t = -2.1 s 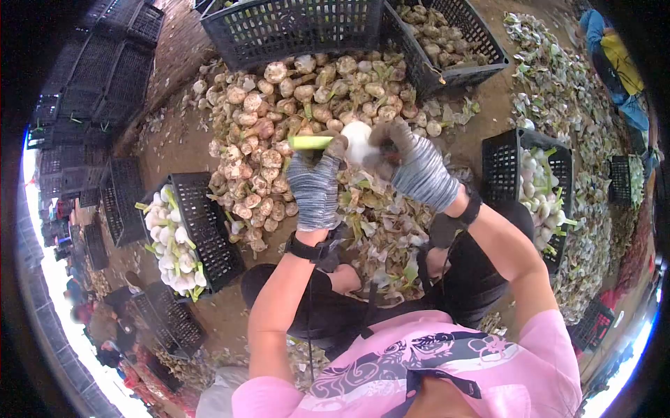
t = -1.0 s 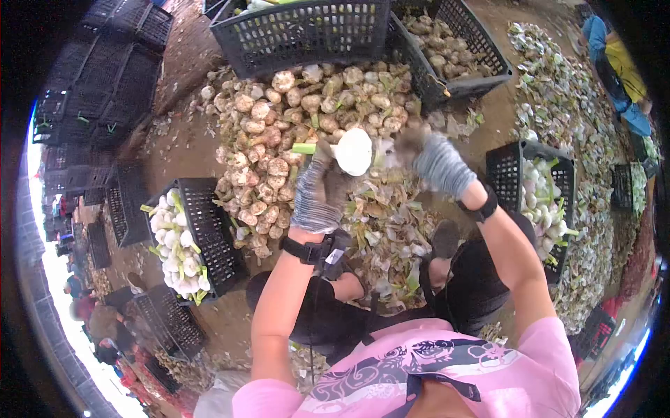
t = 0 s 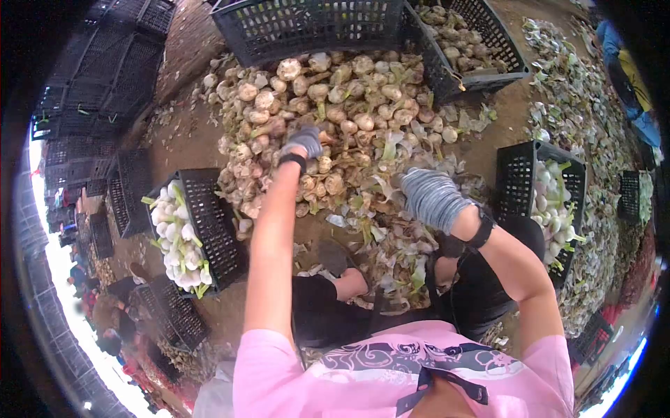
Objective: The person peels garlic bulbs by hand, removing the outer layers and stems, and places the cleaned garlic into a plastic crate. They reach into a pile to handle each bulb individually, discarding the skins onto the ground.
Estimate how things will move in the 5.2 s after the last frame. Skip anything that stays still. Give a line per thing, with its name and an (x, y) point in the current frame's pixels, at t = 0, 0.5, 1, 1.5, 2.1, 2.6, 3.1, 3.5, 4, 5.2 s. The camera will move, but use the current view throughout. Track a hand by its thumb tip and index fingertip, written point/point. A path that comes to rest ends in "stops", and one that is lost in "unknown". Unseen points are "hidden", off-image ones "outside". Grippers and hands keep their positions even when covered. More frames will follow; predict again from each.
garlic bulb with green stem: (320, 136) (359, 156) (385, 169) (375, 164) (378, 174) (371, 166) (355, 144) (373, 154) (333, 117) hidden
left hand: (323, 139)/(320, 126) (368, 172)/(349, 140) (405, 197)/(378, 148) (357, 169)/(364, 145) (373, 168)/(364, 142) (341, 166)/(357, 151) (329, 144)/(336, 143) (349, 152)/(354, 155) (301, 104)/(328, 104) (333, 129)/(322, 122)
right hand: (410, 195)/(409, 188) (394, 161)/(401, 160) (402, 159)/(403, 148) (403, 172)/(398, 160) (406, 174)/(397, 150) (417, 162)/(403, 158) (403, 184)/(417, 155) (420, 137)/(420, 126) (404, 154)/(409, 146) (401, 183)/(404, 172)

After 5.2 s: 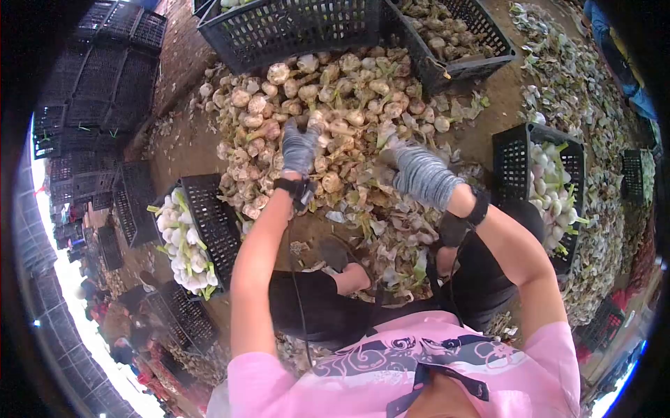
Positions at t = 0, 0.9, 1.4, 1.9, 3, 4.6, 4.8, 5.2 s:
garlic bulb with green stem: (313, 125) (362, 155) (355, 158) (361, 172) hidden hidden hidden hidden
pile of garlic skins: (398, 230) (398, 230) (398, 230) (398, 230) (412, 236) (411, 250) stops
left hand: (321, 127)/(311, 121) (370, 171)/(350, 137) (343, 157)/(359, 149) (338, 147)/(382, 150) (392, 220)/(392, 215) (390, 228)/(385, 223) (355, 203)/(354, 197) (395, 200)/(379, 178)
right hand: (387, 172)/(390, 161) (387, 146)/(382, 137) (385, 158)/(373, 142) (377, 171)/(364, 151) (486, 102)/(471, 94) unknown

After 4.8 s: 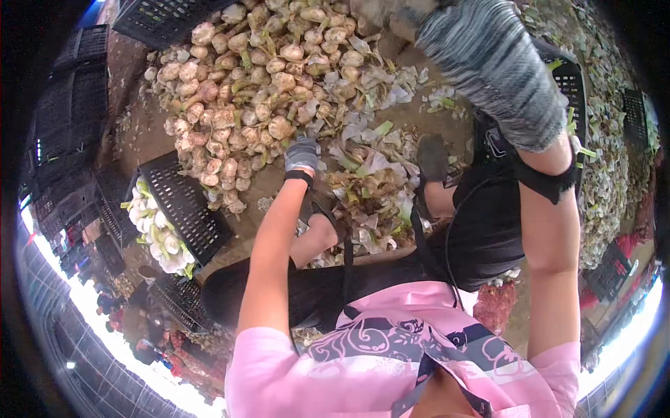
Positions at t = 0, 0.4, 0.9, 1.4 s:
garlic bulb with green stem: hidden (326, 122) (278, 127) (266, 118)
left hand: (311, 146)/(309, 139) (341, 134)/(319, 112) (324, 147)/(266, 104) (256, 130)/(264, 92)

